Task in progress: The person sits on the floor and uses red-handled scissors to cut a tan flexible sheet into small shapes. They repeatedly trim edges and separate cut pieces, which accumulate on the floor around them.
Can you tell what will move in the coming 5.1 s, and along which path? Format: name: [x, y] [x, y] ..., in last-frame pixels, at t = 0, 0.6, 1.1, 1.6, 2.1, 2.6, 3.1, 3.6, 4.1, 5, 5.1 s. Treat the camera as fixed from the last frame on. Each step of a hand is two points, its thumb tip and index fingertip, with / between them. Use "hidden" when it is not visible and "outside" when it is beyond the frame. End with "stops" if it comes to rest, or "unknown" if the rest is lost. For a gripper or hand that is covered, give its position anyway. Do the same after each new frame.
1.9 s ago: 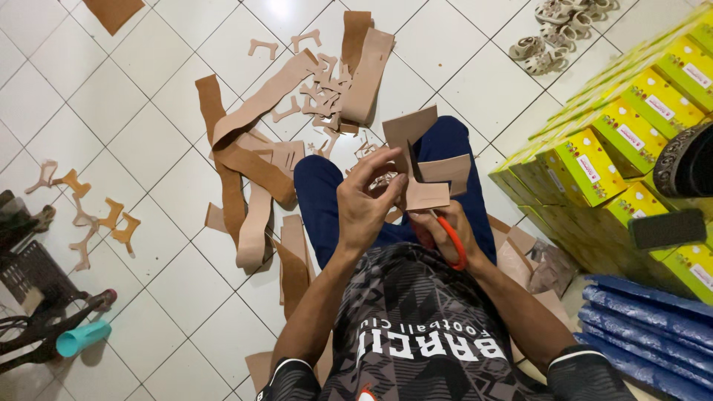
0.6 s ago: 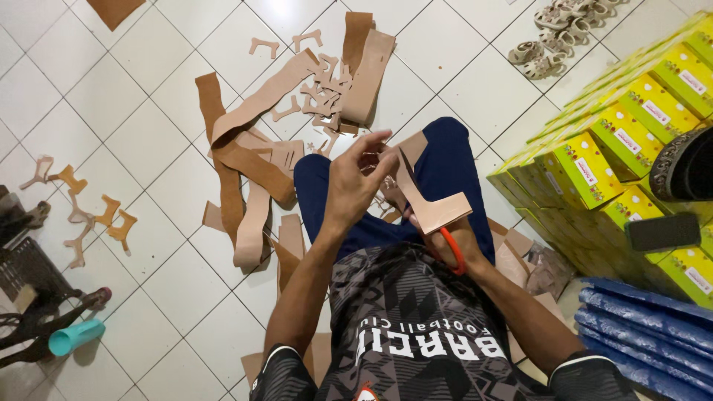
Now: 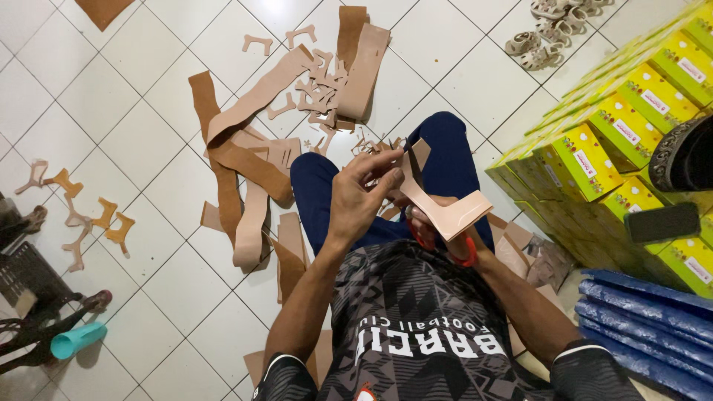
red-handled scissors: [435, 217] [434, 209] [436, 213] [428, 209] [427, 204] [427, 205] [432, 185] [429, 187] [406, 206] [416, 208] [415, 203]
small U-shaped tan piece: [421, 198] [450, 179] [425, 198] [355, 185] [357, 194] [358, 199] [397, 215] [361, 189] [327, 164] [337, 163] [342, 171]
left hand: [399, 173]/[398, 152] [406, 175]/[403, 159] [388, 169]/[387, 159] [367, 151]/[366, 153] [379, 162]/[374, 164] [380, 170]/[378, 168] [398, 182]/[397, 179] [392, 176]/[386, 166] [365, 161]/[346, 132] [369, 157]/[365, 143] [375, 161]/[374, 149]
right hand: [415, 207]/[405, 209] [421, 205]/[419, 217] [424, 205]/[414, 205] [410, 209]/[411, 199] [420, 205]/[402, 192] [415, 210]/[406, 203] [436, 178]/[413, 188] [404, 191]/[406, 183] [398, 206]/[385, 199] [401, 211]/[402, 221] [403, 207]/[399, 214]

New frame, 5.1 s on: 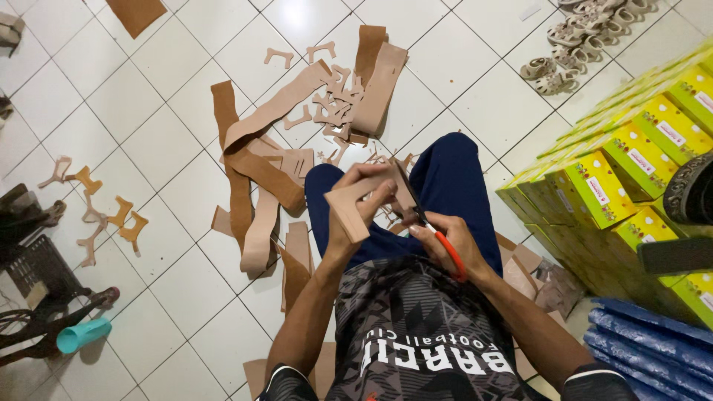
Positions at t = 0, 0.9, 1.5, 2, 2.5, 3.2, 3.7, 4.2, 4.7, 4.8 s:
red-handled scissors: [427, 224] [436, 220] [436, 213] [437, 213] [432, 198] [430, 208] [432, 216] [432, 221] [431, 211] [431, 210]
small U-shaped tan piece: [359, 189] [387, 196] [380, 185] [373, 162] [374, 129] [392, 128] [399, 146] [398, 155] [399, 149] [399, 148]
left hand: [391, 183]/[391, 171] [411, 190]/[406, 180] [407, 191]/[403, 169] [397, 183]/[395, 174] [394, 159]/[387, 147] [391, 165]/[386, 144] [399, 177]/[393, 158] [403, 182]/[391, 160] [397, 162]/[391, 140] [398, 162]/[392, 139]
right hand: [414, 227]/[410, 233] [418, 216]/[417, 226] [426, 215]/[419, 224] [426, 218]/[419, 224] [421, 201]/[415, 205] [421, 213]/[406, 207] [418, 215]/[413, 226] [417, 220]/[413, 233] [412, 209]/[403, 208] [412, 210]/[403, 204]

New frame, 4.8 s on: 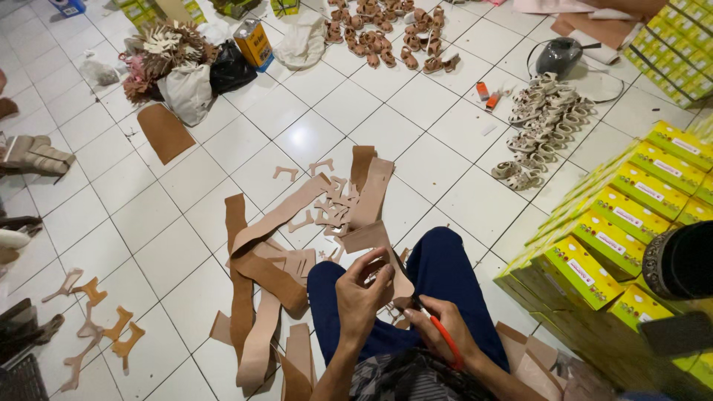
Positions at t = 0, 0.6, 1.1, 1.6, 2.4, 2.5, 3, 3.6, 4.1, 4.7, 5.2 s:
red-handled scissors: [426, 311] [428, 321] [432, 327] [440, 333] [435, 324] [434, 319] [434, 317] [417, 310] [421, 311] [426, 323] [430, 322]
small U-shaped tan piece: [390, 256] [393, 266] [400, 277] [404, 294] [420, 307] [423, 313] [412, 320] [384, 300] [376, 302] [370, 294] [378, 302]
left hand: [390, 268]/[383, 249] [394, 278]/[384, 253] [400, 287]/[390, 262] [391, 279]/[368, 249] [406, 292]/[400, 277] [411, 295]/[405, 281] [407, 296]/[387, 269] [396, 288]/[385, 274] [392, 288]/[376, 273] [389, 291]/[389, 285] [394, 292]/[395, 279]
right hand: [408, 311]/[399, 306] [412, 322]/[405, 319] [415, 322]/[408, 323] [418, 324]/[418, 335] [414, 321]/[408, 320] [415, 317]/[411, 318] [421, 321]/[416, 327] [407, 313]/[412, 325] [408, 310]/[402, 314] [413, 323]/[424, 338] [416, 325]/[408, 330]

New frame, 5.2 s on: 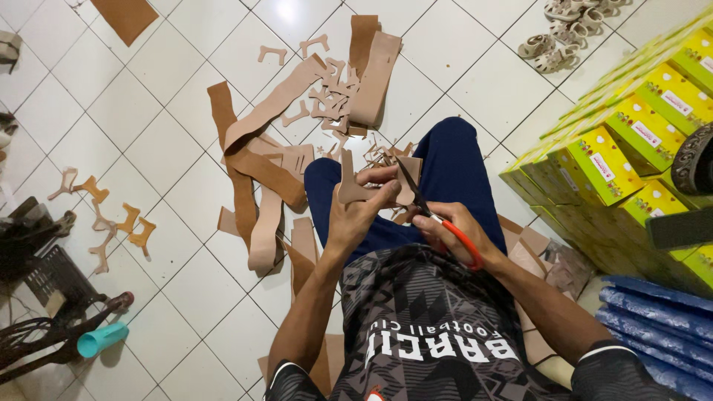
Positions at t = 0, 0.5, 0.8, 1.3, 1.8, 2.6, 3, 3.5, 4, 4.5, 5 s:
red-handled scissors: [432, 215] [434, 213] [435, 209] [437, 211] [427, 217] [341, 200] [281, 163] [266, 150] [274, 152] [299, 155] [385, 143]
small U-shaped tan piece: [377, 194] [384, 197] [389, 199] [354, 122] hidden hidden hidden hidden hidden hidden hidden
long tan sheet strip: [254, 116] [254, 116] [254, 116] [254, 116] [254, 116] [254, 116] [254, 116] [254, 128] [261, 129] [329, 137] [347, 128]
left hand: [395, 183]/[396, 169] [401, 182]/[400, 169] [407, 181]/[404, 167] [378, 133]/[383, 144] [373, 195]/[373, 187] [284, 187]/[285, 184] [241, 175]/[241, 176] [257, 163]/[248, 176] [250, 157]/[238, 133] [288, 184]/[270, 172] [284, 217]/[302, 187]
right hand: [417, 217]/[407, 222] [422, 210]/[422, 229] [426, 209]/[419, 222] [431, 211]/[424, 226] [417, 217]/[414, 231] [330, 204]/[340, 214] [266, 166]/[279, 178] [252, 151]/[262, 161] [258, 154]/[274, 163] [276, 153]/[286, 157] [362, 143]/[360, 138]

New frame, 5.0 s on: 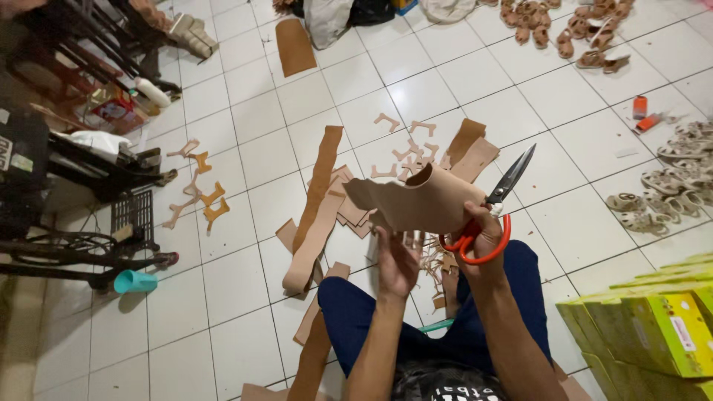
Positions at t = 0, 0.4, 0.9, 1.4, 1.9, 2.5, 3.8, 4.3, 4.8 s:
red-handled scissors: [490, 209] [556, 223] outside [613, 343] [531, 339] [480, 344] [544, 320] [469, 340] [460, 339]
long tan sheet strip: [429, 198] [441, 193] [560, 246] [479, 298] [465, 292] [472, 279] [459, 335] [452, 304] [450, 288]
left hand: [378, 233]/[400, 218] [368, 253]/[362, 231] [375, 306]/[366, 277] [422, 304]/[429, 302] [423, 287]/[426, 282] [457, 283]/[455, 273] [400, 316]/[397, 303] [399, 278]/[396, 269] [413, 274]/[408, 262]
right hand: [471, 202]/[470, 197] [554, 193]/[530, 183] outside [611, 314]/[602, 313] [513, 333]/[522, 332] [475, 343]/[460, 340] [528, 323]/[541, 306] [467, 345]/[459, 354] [459, 340]/[443, 344]

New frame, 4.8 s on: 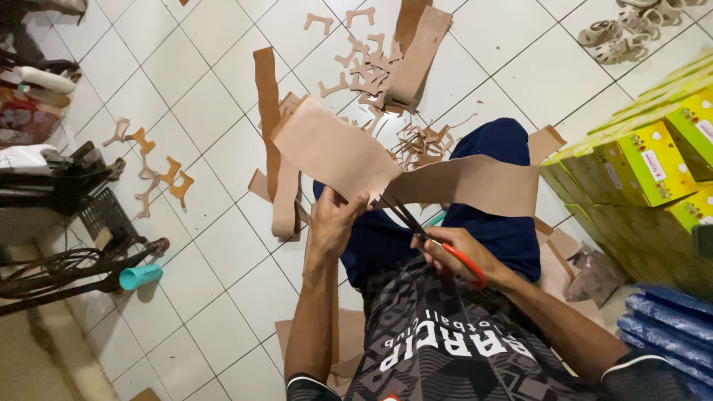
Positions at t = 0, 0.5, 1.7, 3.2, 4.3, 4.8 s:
red-handled scissors: [429, 237] [430, 230] [455, 231] [455, 226] [449, 231] [449, 239]
long tan sheet strip: [429, 182] [432, 193] [473, 169] [465, 176] [456, 176] [447, 177]
left hand: [365, 190]/[360, 178] [381, 208]/[376, 197] [418, 179]/[412, 151] [411, 191]/[413, 179] [418, 199]/[410, 175] [419, 202]/[408, 176]
right hand: [427, 239]/[416, 246] [421, 228]/[411, 235] [444, 227]/[434, 233] [439, 228]/[434, 242] [432, 231]/[434, 246] [435, 238]/[430, 245]

